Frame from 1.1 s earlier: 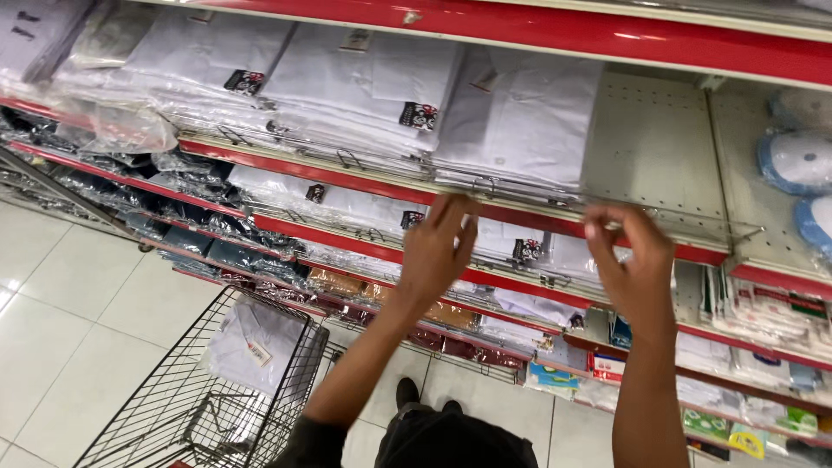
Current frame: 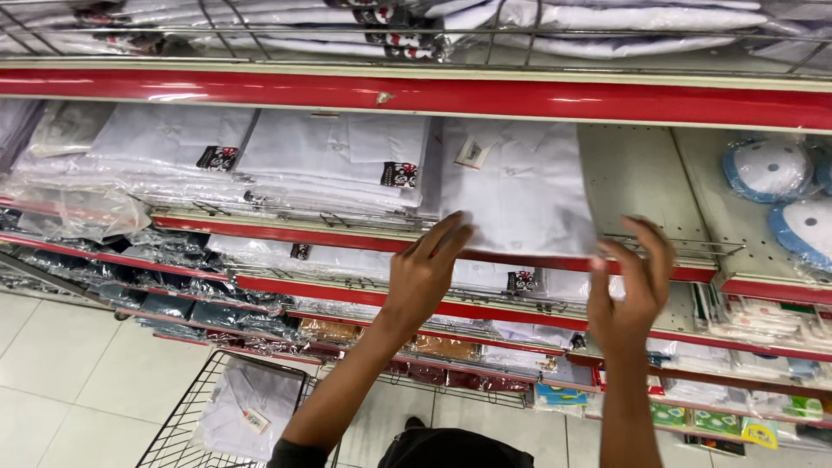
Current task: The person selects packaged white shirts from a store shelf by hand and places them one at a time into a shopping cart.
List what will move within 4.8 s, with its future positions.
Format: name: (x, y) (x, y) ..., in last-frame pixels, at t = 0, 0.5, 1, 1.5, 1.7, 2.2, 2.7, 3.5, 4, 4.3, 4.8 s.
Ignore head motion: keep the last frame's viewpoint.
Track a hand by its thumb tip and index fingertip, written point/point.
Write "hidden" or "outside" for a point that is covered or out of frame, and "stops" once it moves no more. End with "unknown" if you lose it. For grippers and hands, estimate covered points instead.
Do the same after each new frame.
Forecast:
packaged white collared shirt: (515, 175) (517, 185) (528, 213) (539, 271) (550, 299) (488, 366) outside outside outside (247, 454) (219, 427)
left hand: (454, 242)/(470, 232) (454, 243)/(461, 247) (459, 263)/(460, 245) (485, 294)/(472, 257) (488, 320)/(478, 284) (433, 409)/(413, 363) outside outside outside outside outside
right hand: (601, 249)/(597, 242) (592, 256)/(571, 259) (595, 279)/(585, 265) (586, 306)/(586, 297) (589, 314)/(592, 284) (534, 358)/(533, 328) (390, 463)/(373, 414) outside (288, 432)/(278, 405) (277, 403)/(270, 382) (254, 384)/(243, 370)

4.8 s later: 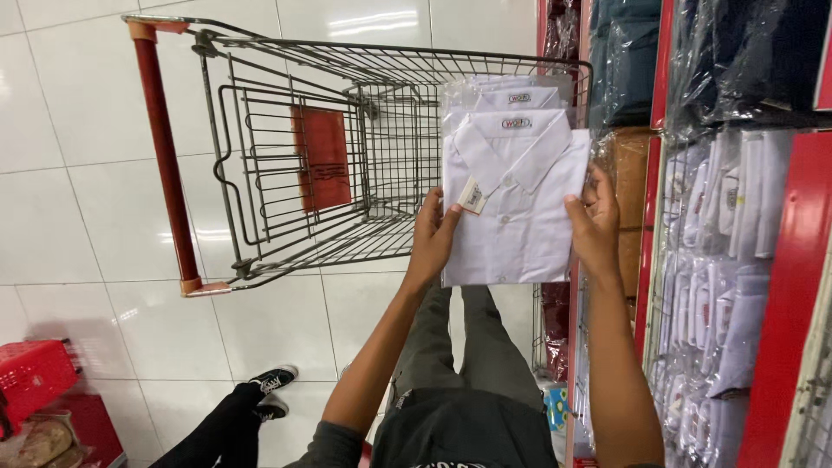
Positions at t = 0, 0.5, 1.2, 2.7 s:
packaged white collared shirt: (512, 196) (511, 141) (506, 142) (503, 135)
left hand: (454, 204)/(452, 185) (466, 151)/(466, 138) (509, 199)/(488, 124) (512, 176)/(508, 99)
right hand: (570, 197)/(588, 163) (552, 146)/(573, 113) (499, 149)/(529, 107) (503, 123)/(526, 88)

